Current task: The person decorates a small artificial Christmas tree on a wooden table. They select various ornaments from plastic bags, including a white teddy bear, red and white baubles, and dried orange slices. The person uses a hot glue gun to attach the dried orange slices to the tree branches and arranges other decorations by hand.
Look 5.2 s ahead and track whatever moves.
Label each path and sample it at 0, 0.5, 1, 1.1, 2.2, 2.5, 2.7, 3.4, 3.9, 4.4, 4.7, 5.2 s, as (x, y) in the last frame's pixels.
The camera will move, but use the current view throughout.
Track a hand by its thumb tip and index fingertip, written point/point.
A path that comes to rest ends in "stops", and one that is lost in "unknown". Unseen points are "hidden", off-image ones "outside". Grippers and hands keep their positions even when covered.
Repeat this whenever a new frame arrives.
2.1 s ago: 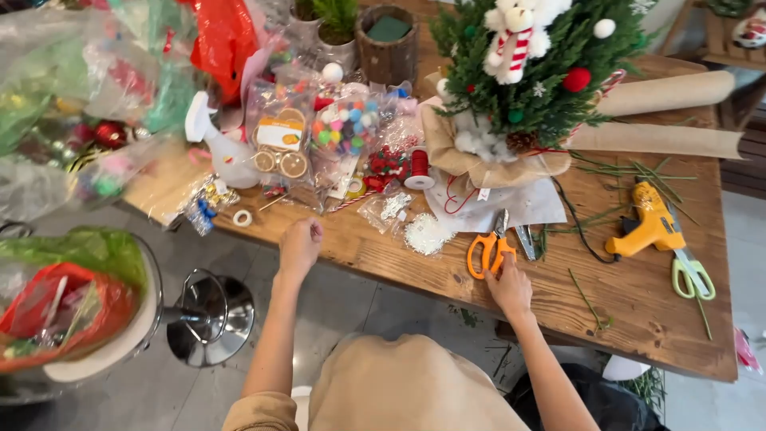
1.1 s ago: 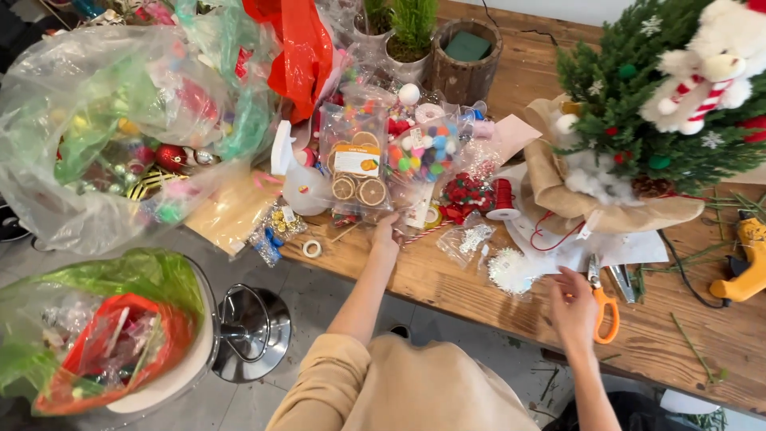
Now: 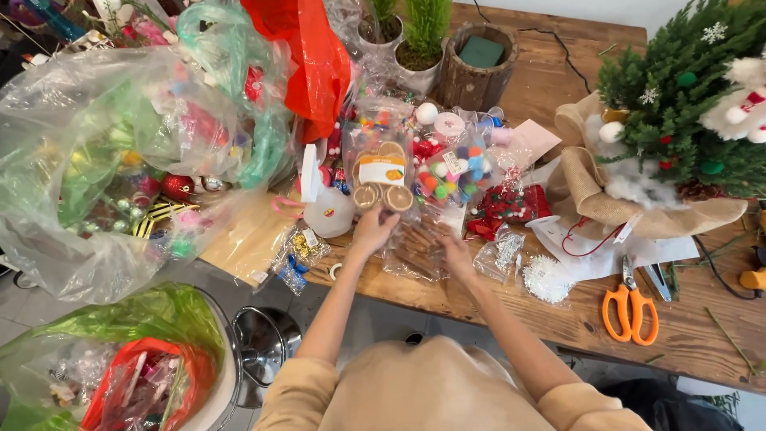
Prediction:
clear bag of cinnamon sticks: (419, 248) (464, 260) (493, 268) (493, 267) (503, 267) (505, 268) (507, 265) (514, 280) (511, 273) (512, 252) (505, 250) (511, 245)
left hand: (403, 216)/(396, 211) (426, 243)/(432, 233) (455, 237)/(461, 227) (456, 239)/(462, 227) (471, 252)/(473, 241) (473, 246)/(478, 236) (477, 247)/(481, 235) (494, 271)/(487, 249) (502, 245)/(503, 241) (497, 237)/(507, 230) (508, 219)/(505, 220) (510, 231)/(512, 225)
right hand: (431, 232)/(433, 237) (499, 276)/(499, 275) (533, 269)/(508, 261) (534, 270)/(511, 261) (539, 272)/(526, 271) (541, 270)/(525, 269) (542, 267)/(528, 268) (545, 274)/(534, 272) (549, 272)/(531, 269) (544, 257)/(533, 254) (530, 250)/(522, 248) (534, 243)/(526, 244)

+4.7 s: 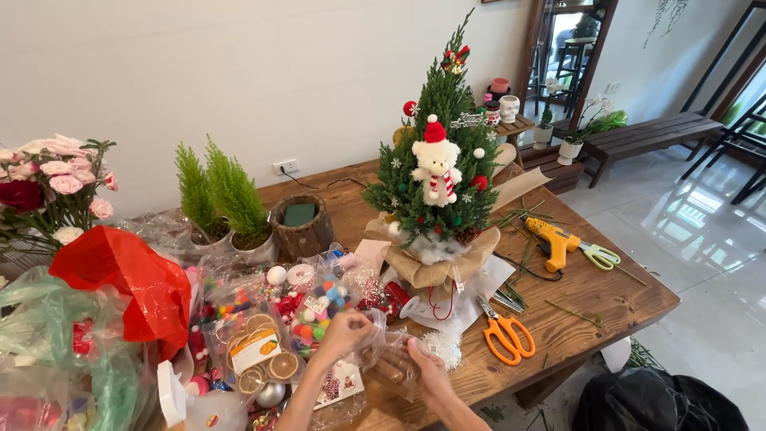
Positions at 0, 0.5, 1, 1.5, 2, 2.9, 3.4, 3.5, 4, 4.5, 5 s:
clear bag of cinnamon sticks: (388, 357) (389, 349) (356, 365) stops
cinnamon stick: hidden hidden (296, 280) (419, 291) (528, 87) (473, 99) stops
left hand: (375, 330)/(373, 333) (380, 339)/(380, 333) (310, 280)/(309, 279) (423, 297)/(419, 285) (415, 318)/(418, 312) (378, 340)/(383, 335) (368, 347)/(373, 342) (368, 348)/(372, 342) (360, 354)/(364, 347) (355, 353)/(359, 347) (353, 354)/(358, 347)
right hand: (406, 344)/(401, 346) (405, 336)/(401, 341) (377, 348)/(393, 338) (424, 307)/(420, 298) (531, 85)/(526, 83) (480, 108)/(473, 110) (479, 103)/(476, 112) (479, 103)/(477, 110) (479, 102)/(474, 109) (478, 101)/(474, 109) (484, 108)/(478, 112)

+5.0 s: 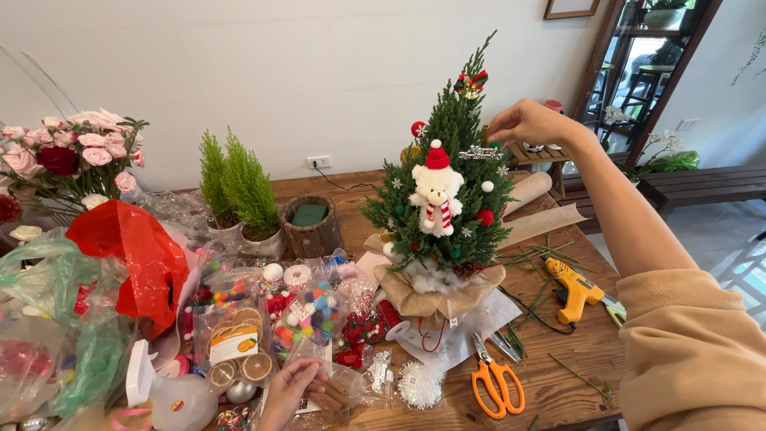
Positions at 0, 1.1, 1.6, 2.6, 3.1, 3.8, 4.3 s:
left hand: (317, 370)/(325, 364) (332, 382)/(339, 375) (347, 389)/(353, 384) (369, 243)/(373, 236) (420, 146)/(421, 139) (452, 139)/(453, 137) (433, 148)/(437, 148)
right hand: (490, 140)/(485, 143) (499, 134)/(492, 141) (563, 154)/(555, 149) (633, 265)/(625, 255) (563, 172)/(558, 163) (496, 155)/(484, 151) (499, 123)/(491, 119)

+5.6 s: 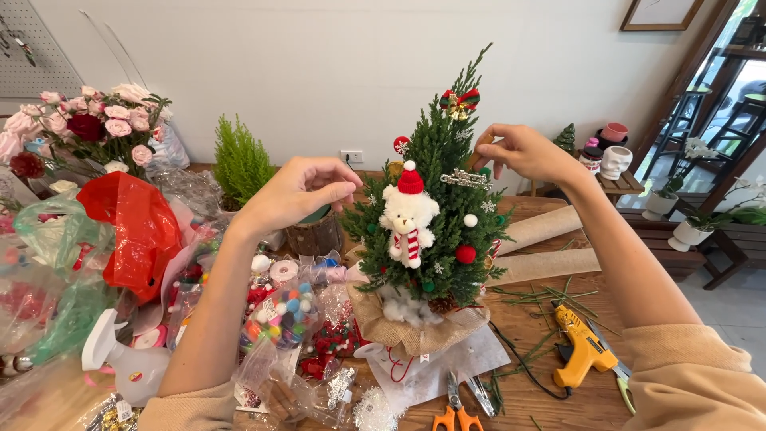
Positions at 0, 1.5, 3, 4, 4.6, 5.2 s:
cinnamon stick: (476, 158) (496, 139) (328, 197) hidden hidden hidden
left hand: (354, 189)/(364, 189) (235, 230)/(253, 226) (336, 204)/(332, 204) (460, 188)/(466, 184) (456, 201)/(444, 203) (445, 191)/(431, 196)
right hand: (477, 151)/(471, 154) (499, 124)/(512, 118) outside outside outside/(480, 429) outside

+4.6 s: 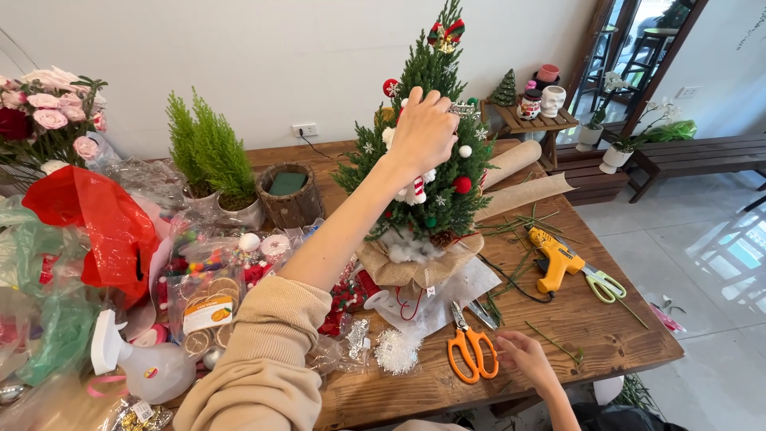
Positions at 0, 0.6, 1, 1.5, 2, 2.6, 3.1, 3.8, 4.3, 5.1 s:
orange-handled scissors: (468, 344) (468, 344) (468, 344) (464, 346) (474, 348) (502, 338) (517, 347) (506, 355) (499, 352) (491, 351)
cinnamon stick: hidden hidden hidden hidden hidden (444, 157) (459, 128) (456, 325) (458, 339) (450, 349)
left hand: (454, 133)/(443, 136) (442, 125)/(431, 132) (430, 123)/(433, 130) (428, 135)/(430, 137) (434, 130)/(433, 139) (425, 132)/(428, 138) (423, 127)/(432, 114) (451, 336)/(447, 334) (451, 345)/(450, 345) (444, 347)/(444, 350)
right hand: (499, 338)/(493, 337) (503, 343)/(497, 343) (491, 349)/(489, 347) (459, 361)/(476, 331) (473, 362)/(481, 336) (502, 352)/(498, 333) (502, 360)/(503, 352) (487, 359)/(482, 365) (477, 356)/(485, 376) (482, 373)/(484, 380)

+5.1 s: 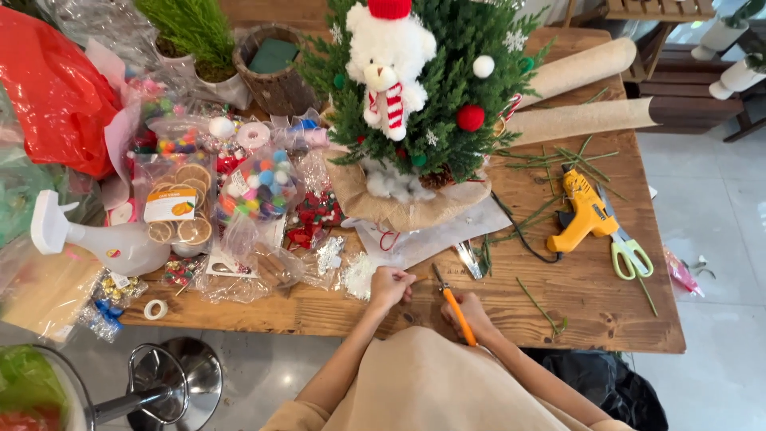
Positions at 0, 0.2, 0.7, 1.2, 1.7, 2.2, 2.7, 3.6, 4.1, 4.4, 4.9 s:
cinnamon stick: (419, 281) (416, 282) (400, 164) outside outside outside outside outside outside outside outside
left hand: (413, 278)/(413, 281) (411, 275)/(413, 276) (393, 157)/(398, 160) outside outside (265, 8)/outside (262, 24)/(288, 16) (299, 36)/(316, 38) (265, 25)/(292, 24) (227, 30)/(250, 27) (115, 85)/(147, 80)
right hand: (445, 312)/(445, 318) (442, 314)/(439, 313) (460, 276)/(466, 263) (507, 42)/(515, 3) outside outside outside outside outside outside outside

